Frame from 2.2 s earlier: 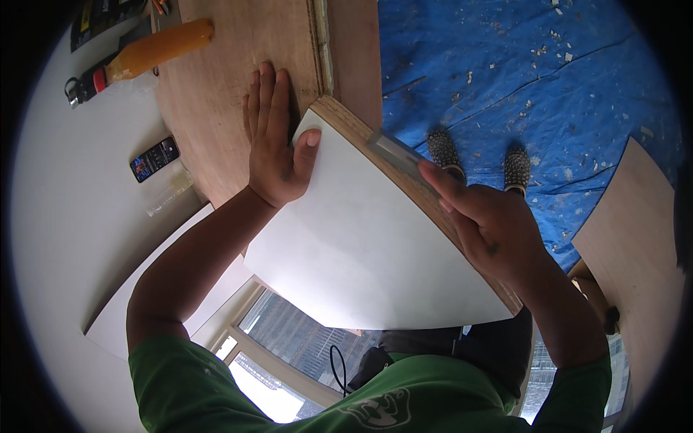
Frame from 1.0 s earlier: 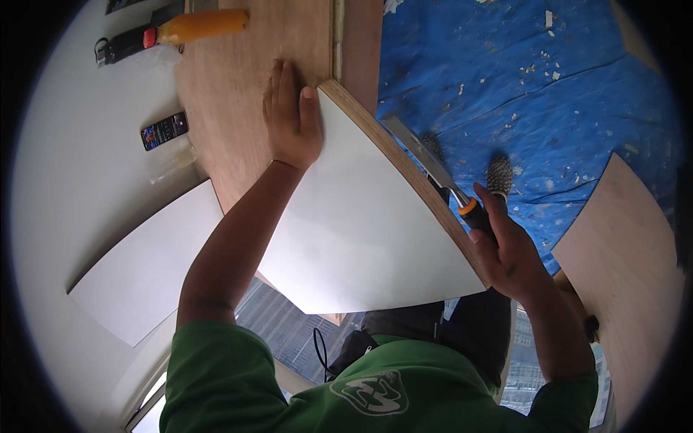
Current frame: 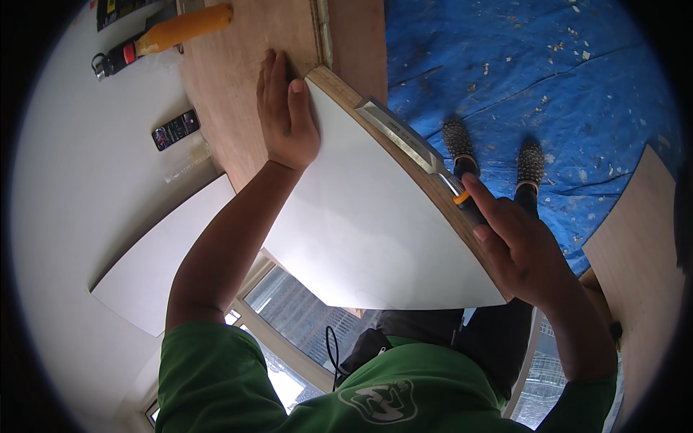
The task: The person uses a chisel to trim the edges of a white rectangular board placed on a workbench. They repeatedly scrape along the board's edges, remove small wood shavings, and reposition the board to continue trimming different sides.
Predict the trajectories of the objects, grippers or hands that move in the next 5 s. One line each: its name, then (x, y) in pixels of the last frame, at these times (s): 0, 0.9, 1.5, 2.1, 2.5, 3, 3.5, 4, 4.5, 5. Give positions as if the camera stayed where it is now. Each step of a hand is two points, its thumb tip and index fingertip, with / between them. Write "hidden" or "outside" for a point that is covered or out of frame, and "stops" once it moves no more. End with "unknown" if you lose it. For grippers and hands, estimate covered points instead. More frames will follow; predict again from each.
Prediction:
chisel with black and orange handle: (446, 182) (448, 186) (449, 183) (434, 168) (431, 165) (423, 159) (426, 161) (422, 157) (421, 156) (444, 177)
right hand: (482, 232)/(470, 178) (474, 222)/(464, 174) (474, 220)/(465, 173) (469, 210)/(456, 168) (467, 205)/(453, 162) (458, 200)/(445, 152) (451, 192)/(437, 148) (452, 195)/(437, 147) (454, 195)/(438, 148) (469, 214)/(457, 165)

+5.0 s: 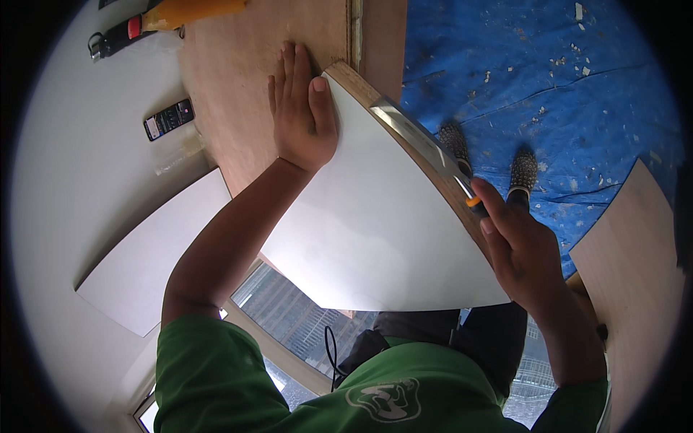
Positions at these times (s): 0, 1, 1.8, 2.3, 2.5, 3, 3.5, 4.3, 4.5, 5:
chisel with black and orange handle: (461, 184) (455, 173) (452, 171) (450, 167) (457, 177) (448, 164) (436, 154) (467, 197) (467, 191) (464, 186)
right hand: (482, 220)/(476, 174) (478, 211)/(472, 167) (481, 210)/(473, 166) (478, 208)/(470, 163) (476, 206)/(468, 163) (472, 199)/(463, 155) (473, 194)/(459, 154) (488, 232)/(484, 189) (489, 231)/(485, 188) (485, 222)/(482, 180)

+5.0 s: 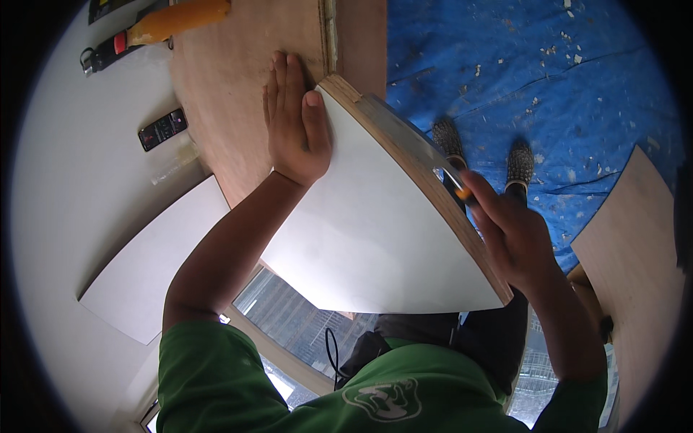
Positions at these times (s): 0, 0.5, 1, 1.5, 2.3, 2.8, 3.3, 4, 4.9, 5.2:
white and wood-grain laminated board: (365, 216) (363, 214) (361, 214) (359, 214) (357, 221) (354, 225) (347, 229) (309, 253) (191, 308) (181, 345)
chisel with black and orange handle: (452, 181) (455, 190) (436, 168) (436, 160) (527, 223) (536, 255) (537, 259) (526, 277) (236, 136) (313, 142)
right hand: (476, 216)/(469, 174) (469, 211)/(460, 169) (466, 202)/(454, 159) (465, 193)/(451, 152) (522, 252)/(520, 249) (521, 286)/(519, 272) (509, 288)/(519, 273) (490, 308)/(506, 290) (252, 170)/(256, 149) (313, 190)/(327, 146)

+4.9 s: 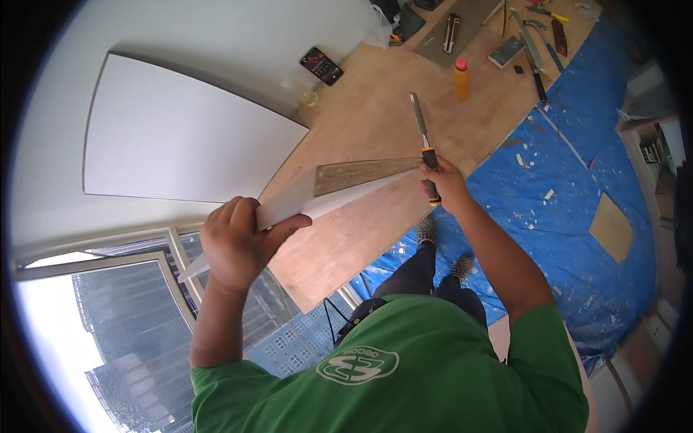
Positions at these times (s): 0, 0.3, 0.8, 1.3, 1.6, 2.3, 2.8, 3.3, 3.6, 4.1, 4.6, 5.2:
white and wood-grain laminated board: (309, 197) (340, 213) (357, 248) (365, 274) (377, 281) (379, 271) (389, 249) (392, 235) (388, 239) (401, 238) stops
chisel with black and orange handle: (427, 148) (470, 186) (509, 279) (510, 315) (501, 321) (499, 329) (473, 300) (482, 293) (483, 284) (476, 271) (476, 270) (471, 269)
left hand: (310, 224)/(255, 228) (336, 243)/(303, 243) (363, 285)/(393, 253) (385, 304)/(424, 274) (390, 305)/(424, 275) (414, 292)/(435, 260) (432, 267)/(442, 239) (440, 257)/(439, 225) (421, 175)/(398, 154) (416, 173)/(394, 154) unknown
right hand: (420, 167)/(422, 161) (462, 199)/(464, 190) (503, 284)/(500, 282) (507, 317)/(505, 297) (497, 332)/(495, 303) (497, 335)/(495, 309) (472, 298)/(473, 280) (481, 288)/(481, 272) (481, 283)/(480, 266) (478, 281)/(473, 261) (478, 279)/(470, 260) (475, 280)/(467, 260)

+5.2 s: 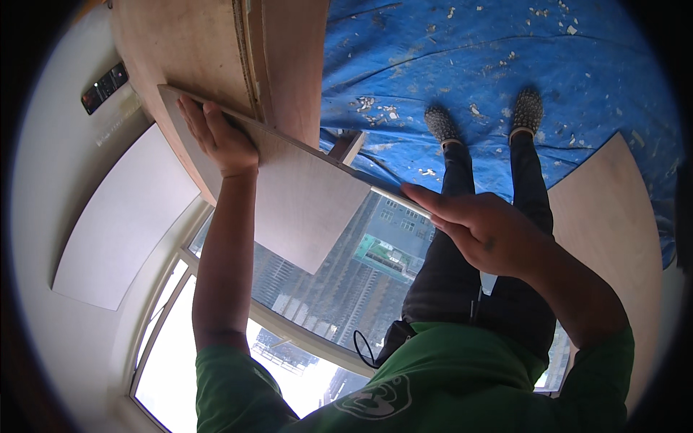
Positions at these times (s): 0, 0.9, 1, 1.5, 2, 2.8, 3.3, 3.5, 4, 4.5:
chisel with black and orange handle: (420, 201) (415, 198) (406, 196) (423, 211) (424, 210) (415, 203) (403, 193) (404, 194) (407, 195) (388, 182)
right hand: (437, 223)/(403, 186) (426, 218)/(395, 183) (425, 220)/(396, 187) (441, 232)/(412, 196) (433, 229)/(403, 190) (423, 217)/(391, 181) (425, 219)/(391, 183) (428, 219)/(392, 181) (421, 218)/(388, 180) (398, 193)/(369, 157)

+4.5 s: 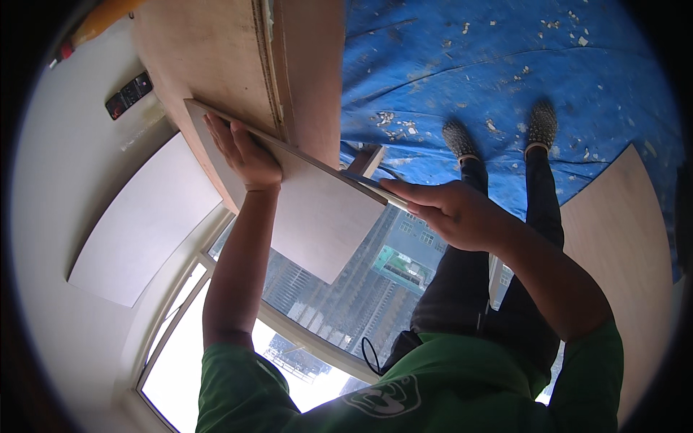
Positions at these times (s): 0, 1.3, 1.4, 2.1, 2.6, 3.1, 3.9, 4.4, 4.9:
chisel with black and orange handle: (403, 200) (440, 227) (443, 230) (446, 230) (419, 214) (434, 220) (410, 206) (428, 218) (399, 201)
right hand: (412, 211)/(385, 176) (462, 254)/(442, 214) (461, 249)/(439, 210) (462, 242)/(439, 213) (451, 239)/(429, 210) (447, 233)/(424, 203) (441, 230)/(419, 200) (437, 228)/(413, 197) (422, 221)/(399, 191)

